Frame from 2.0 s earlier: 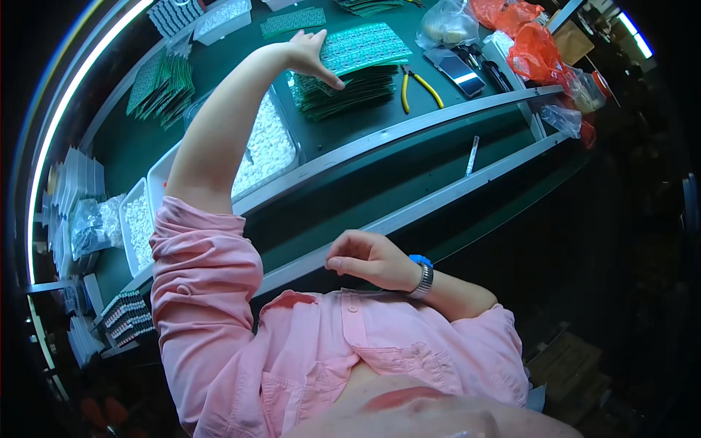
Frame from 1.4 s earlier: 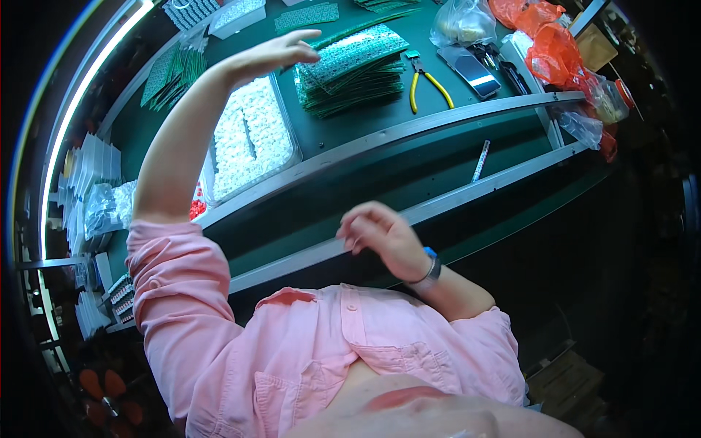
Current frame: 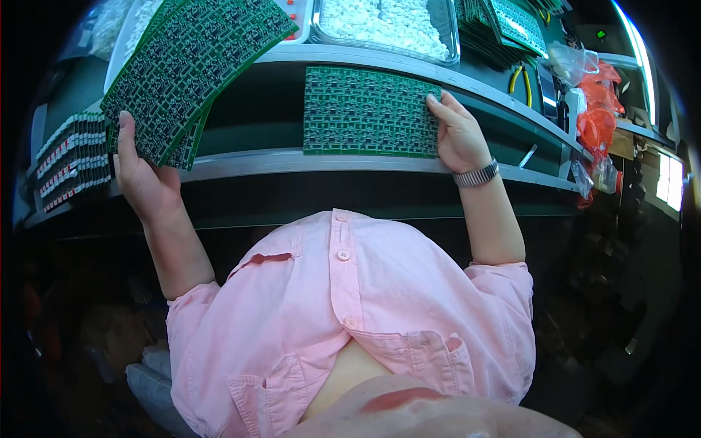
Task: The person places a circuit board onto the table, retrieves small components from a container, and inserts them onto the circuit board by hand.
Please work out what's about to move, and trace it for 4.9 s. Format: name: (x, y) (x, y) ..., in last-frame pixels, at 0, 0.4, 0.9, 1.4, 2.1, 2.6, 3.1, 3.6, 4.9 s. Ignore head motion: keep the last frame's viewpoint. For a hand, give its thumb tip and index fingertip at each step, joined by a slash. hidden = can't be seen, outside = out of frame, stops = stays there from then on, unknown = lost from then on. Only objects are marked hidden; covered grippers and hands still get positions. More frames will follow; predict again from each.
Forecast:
green circuit board panel: (372, 112) (372, 112) (358, 112) (358, 112) (358, 112) (358, 112) (358, 112) (304, 102) (271, 109)
green circuit board panel: (195, 71) (216, 67) (299, 91) (464, 129) (459, 128) (424, 122) (433, 120) (426, 119) (403, 112)
green circuit board panel: (184, 93) (206, 82) (284, 85) (262, 45) (268, 57) (330, 82) (491, 149) (487, 139) (505, 130)
left hand: (122, 118)/(134, 100) (140, 109)/(155, 90) (214, 96)/(230, 83) (171, 65)/(192, 56) (174, 70)/(196, 61) (230, 70)/(251, 64) (400, 171)/(432, 130) (383, 163)/(405, 128) (374, 28)/(353, 10)
right hand: (432, 94)/(418, 87) (427, 98)/(414, 87) (430, 90)/(413, 94) (506, 116)/(495, 111) (500, 115)/(489, 112) (479, 101)/(470, 115) (532, 140)/(525, 129) (528, 134)/(522, 127) (383, 20)/(392, 23)

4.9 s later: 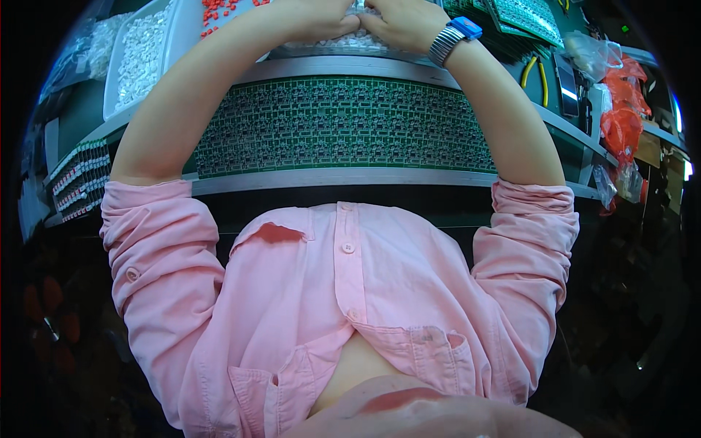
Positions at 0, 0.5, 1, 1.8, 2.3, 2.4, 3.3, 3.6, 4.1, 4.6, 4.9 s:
handful of white connectors: hidden hidden hidden (263, 126) (266, 122) (262, 129) (259, 125) (259, 125) (259, 125) (244, 129) (246, 127)
handful of white connectors: hidden hidden hidden hidden hidden hidden hidden hidden (495, 118) (495, 131) (470, 132)
left hand: (356, 24)/(336, 6) outside outside (302, 120)/(285, 114) (277, 131)/(277, 112) (273, 126)/(273, 109) (262, 127)/(248, 130) (260, 129)/(247, 133) (228, 127)/(226, 131) (167, 136)/(163, 120) (178, 164)/(169, 140)
right hand: (364, 15)/(379, 16) (353, 15)/(374, 18) outside (350, 100)/(376, 104) (354, 113)/(364, 89) (358, 102)/(369, 81) (342, 27)/(362, 23) (350, 13)/(371, 8) (474, 112)/(492, 104) (493, 104)/(491, 92) (474, 99)/(480, 87)

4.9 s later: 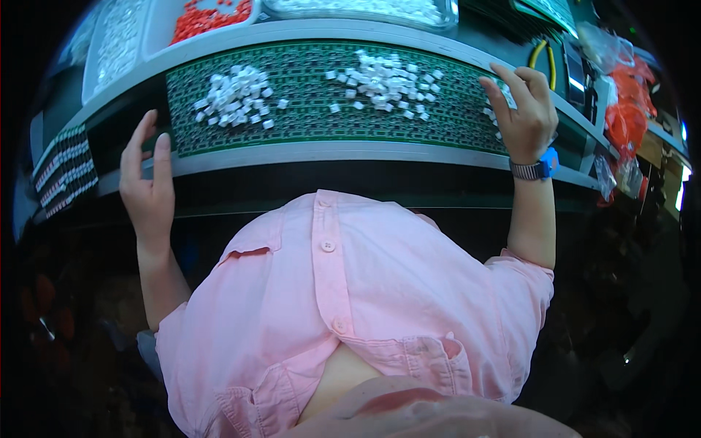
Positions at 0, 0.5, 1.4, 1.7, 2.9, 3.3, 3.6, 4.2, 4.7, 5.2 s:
green circuit board panel: (232, 99) (284, 93) (377, 91) stops
green circuit board panel: (383, 91) (426, 94) (500, 113) (497, 106) stops
green circuit board panel: (502, 115) (534, 120) (559, 134) stops
handful of white connectors: (235, 95) (292, 88) (388, 99) (382, 105) stops
handful of white connectors: (384, 84) (428, 91) (508, 109) stops
handful of white connectors: (502, 109) (529, 117) (557, 132) stops
small white connector: hidden hidden hidden hidden hidden (302, 94) (304, 96) (326, 47) stops
left hand: (161, 139)/(151, 114) (209, 134)/(205, 100) (334, 140)/(368, 102) (302, 130)/(329, 103) (280, 102)/(306, 80) (286, 103)/(300, 85) (288, 107)/(299, 89) (324, 54)/(323, 43) (344, 75)/(351, 60) (294, 99)/(317, 83)
right hand: (487, 76)/(495, 64) (450, 68)/(445, 53) (408, 73)/(406, 58) (379, 74)/(368, 58) (324, 49)/(302, 33) (322, 52)/(299, 35) (330, 53)/(315, 39) (360, 80)/(353, 66) (382, 51)/(369, 36) (359, 55)/(338, 28)

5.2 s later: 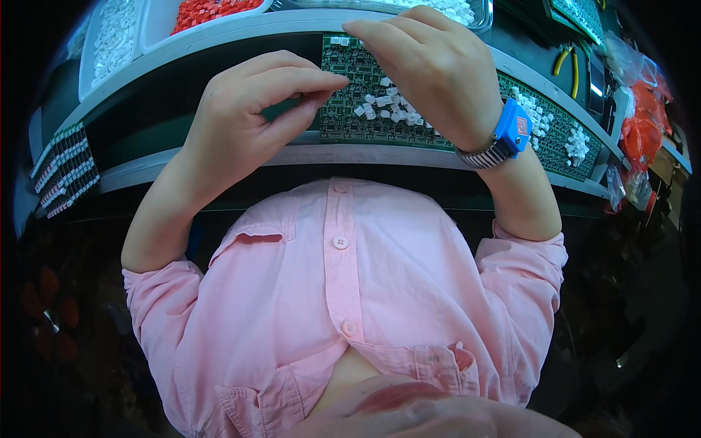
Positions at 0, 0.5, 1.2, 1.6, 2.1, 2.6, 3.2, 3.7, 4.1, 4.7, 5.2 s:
left hand: (308, 99)/(335, 83) (329, 66)/(348, 53) (368, 88)/(381, 70) (356, 113)/(376, 101) (329, 93)/(368, 78) (348, 75)/(365, 58) (387, 60)/(400, 44) (380, 115)/(396, 103) (395, 130)/(398, 116) (360, 135)/(376, 123) (347, 104)/(380, 88)
right hand: (382, 55)/(360, 23) (399, 80)/(398, 62) (409, 81)/(407, 61) (402, 54)/(388, 31) (401, 52)/(375, 30) (413, 81)/(405, 63) (442, 66)/(435, 42) (422, 55)/(420, 41) (449, 69)/(443, 50) (423, 55)/(408, 37) (418, 76)/(409, 58)

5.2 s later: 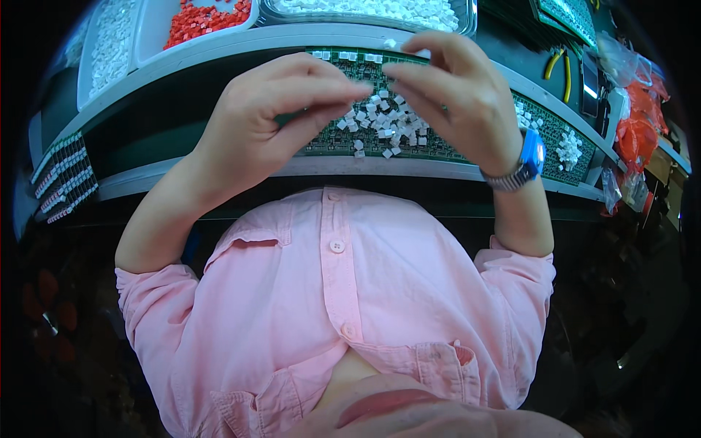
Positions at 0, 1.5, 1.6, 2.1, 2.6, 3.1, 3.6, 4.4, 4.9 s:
left hand: (330, 116)/(361, 100) (343, 111)/(369, 101) (335, 105)/(355, 94) (339, 99)/(356, 77) (341, 94)/(360, 73) (388, 74)/(391, 58) (381, 62)/(385, 53) (388, 105)/(393, 89) (385, 107)/(399, 94)
right hand: (401, 85)/(391, 68) (395, 63)/(385, 38) (398, 58)/(388, 34) (400, 61)/(392, 35) (397, 64)/(393, 48) (402, 104)/(403, 91) (430, 81)/(422, 63) (422, 67)/(412, 40) (439, 73)/(433, 45)

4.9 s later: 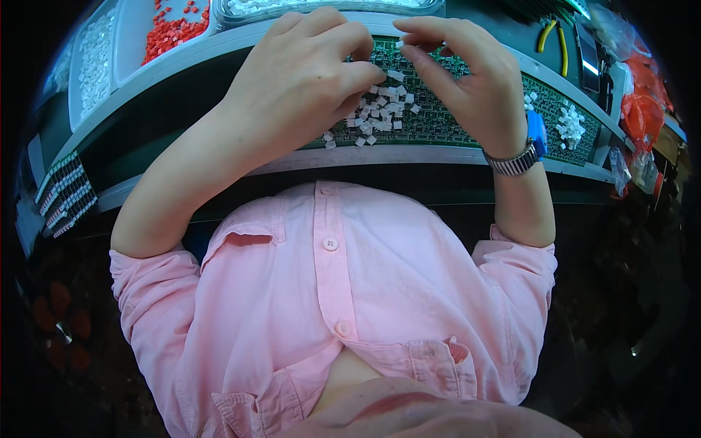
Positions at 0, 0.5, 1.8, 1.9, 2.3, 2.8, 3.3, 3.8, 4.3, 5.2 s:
left hand: (356, 95)/(367, 79) (331, 89)/(359, 70) (378, 47)/(379, 36) (379, 50)/(378, 41) (368, 51)/(371, 41) (385, 91)/(388, 80) (363, 97)/(394, 84) (353, 121)/(380, 107) (335, 94)/(376, 77) (346, 92)/(368, 78)
right hand: (409, 52)/(396, 23) (394, 53)/(385, 29) (417, 61)/(415, 44) (416, 61)/(413, 42) (418, 61)/(415, 38) (427, 58)/(419, 37) (426, 50)/(416, 34) (429, 49)/(418, 34) (416, 52)/(399, 30) (421, 55)/(400, 32)

